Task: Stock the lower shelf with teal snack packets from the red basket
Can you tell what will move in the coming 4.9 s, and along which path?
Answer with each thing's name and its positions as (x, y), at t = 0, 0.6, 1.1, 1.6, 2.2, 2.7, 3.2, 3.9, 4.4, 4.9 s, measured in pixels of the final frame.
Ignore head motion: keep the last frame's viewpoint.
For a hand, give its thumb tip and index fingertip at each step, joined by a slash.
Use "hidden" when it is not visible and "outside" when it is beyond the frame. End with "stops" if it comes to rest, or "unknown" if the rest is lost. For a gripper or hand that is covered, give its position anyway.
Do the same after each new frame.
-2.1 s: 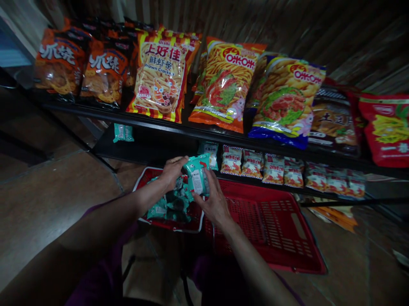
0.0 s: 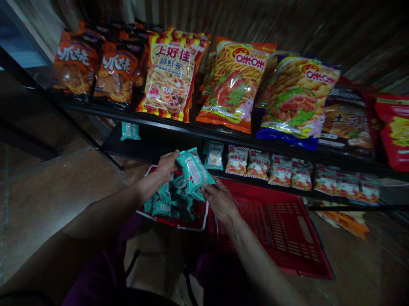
teal snack packet: (194, 171) (196, 168) (195, 167) (194, 168) (195, 168) (195, 169) (196, 168) (195, 167) (198, 178) (202, 182)
left hand: (182, 150)/(178, 156) (187, 155)/(187, 159) (187, 155)/(186, 159) (189, 155)/(186, 160) (188, 155)/(185, 159) (185, 152)/(183, 159) (188, 153)/(186, 158) (196, 165)/(194, 164) (198, 176)/(194, 171) (202, 176)/(199, 173)
right hand: (205, 183)/(208, 176) (206, 181)/(211, 175) (203, 179)/(205, 184) (201, 181)/(203, 183) (198, 185)/(202, 184) (199, 186)/(204, 186) (199, 186)/(205, 186) (196, 185)/(201, 186) (210, 173)/(209, 173) (212, 172)/(211, 171)

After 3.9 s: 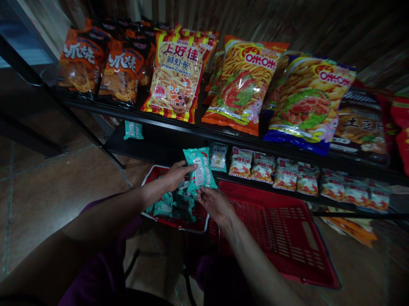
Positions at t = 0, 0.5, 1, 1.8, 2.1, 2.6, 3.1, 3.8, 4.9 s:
teal snack packet: (199, 169) (201, 180) (205, 184) (198, 176) (197, 172) (195, 169) (196, 169) (198, 169) (191, 167)
left hand: (200, 166)/(198, 165) (202, 178)/(198, 173) (206, 178)/(203, 175) (198, 166)/(197, 168) (195, 164)/(195, 166) (193, 161)/(192, 164) (194, 161)/(192, 164) (193, 162)/(187, 167) (187, 154)/(194, 158)
right hand: (200, 187)/(204, 188) (215, 175)/(213, 176) (217, 174)/(215, 174) (209, 177)/(209, 176) (204, 180)/(206, 177) (205, 181)/(207, 178) (202, 184)/(206, 182) (203, 185)/(207, 181) (199, 194)/(190, 184)

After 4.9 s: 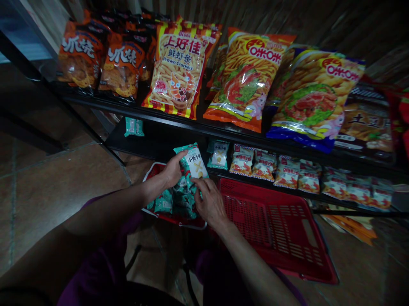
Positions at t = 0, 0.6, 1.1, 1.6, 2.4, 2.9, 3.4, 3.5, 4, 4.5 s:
left hand: (188, 151)/(195, 155) (186, 152)/(194, 153) (185, 151)/(194, 152) (185, 151)/(195, 152) (189, 153)/(196, 156) (195, 165)/(198, 163) (195, 166)/(197, 159) (194, 162)/(196, 158) (191, 156)/(189, 155) (188, 155)/(189, 153)
right hand: (200, 191)/(191, 181) (206, 177)/(207, 176) (203, 179)/(208, 179) (204, 178)/(208, 180) (204, 181)/(208, 182) (203, 181)/(208, 183) (201, 182)/(205, 182) (201, 182)/(204, 182) (199, 184)/(204, 186) (198, 185)/(203, 184)

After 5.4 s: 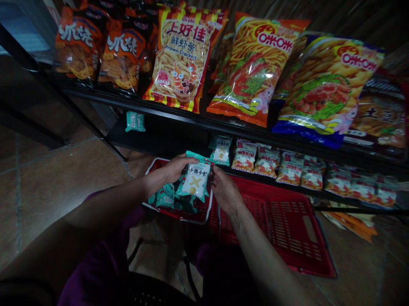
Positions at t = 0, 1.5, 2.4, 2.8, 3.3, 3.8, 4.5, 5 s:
teal snack packet: (196, 178) (208, 170) (212, 165) (202, 156) (202, 154) (199, 157) (189, 159) (189, 159)
left hand: (199, 162)/(198, 161) (200, 169)/(198, 170) (200, 170)/(202, 163) (195, 164)/(194, 154) (196, 167)/(196, 160) (192, 161)/(189, 153) (190, 148)/(191, 152) (186, 148)/(190, 152)
right hand: (214, 167)/(212, 168) (227, 163)/(229, 165) (232, 163)/(232, 165) (214, 162)/(211, 165) (206, 169)/(211, 165) (209, 168)/(210, 160) (188, 186)/(178, 180) (199, 171)/(205, 171)

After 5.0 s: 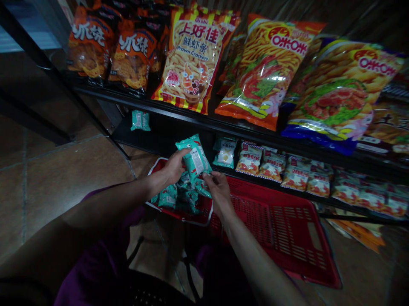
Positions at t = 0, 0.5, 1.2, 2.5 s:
left hand: (192, 149)/(195, 153) (193, 152)/(197, 153) (194, 153)/(196, 153) (198, 171)/(196, 166)
right hand: (204, 173)/(210, 173) (204, 175)/(209, 178) (204, 178)/(212, 163) (205, 170)/(206, 168)

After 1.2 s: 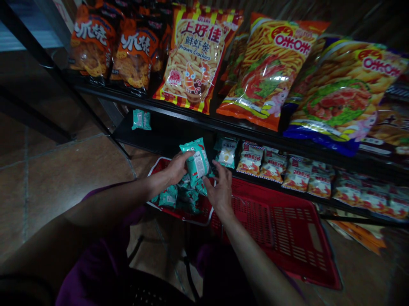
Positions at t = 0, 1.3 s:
left hand: (195, 153)/(197, 153) (199, 171)/(197, 166)

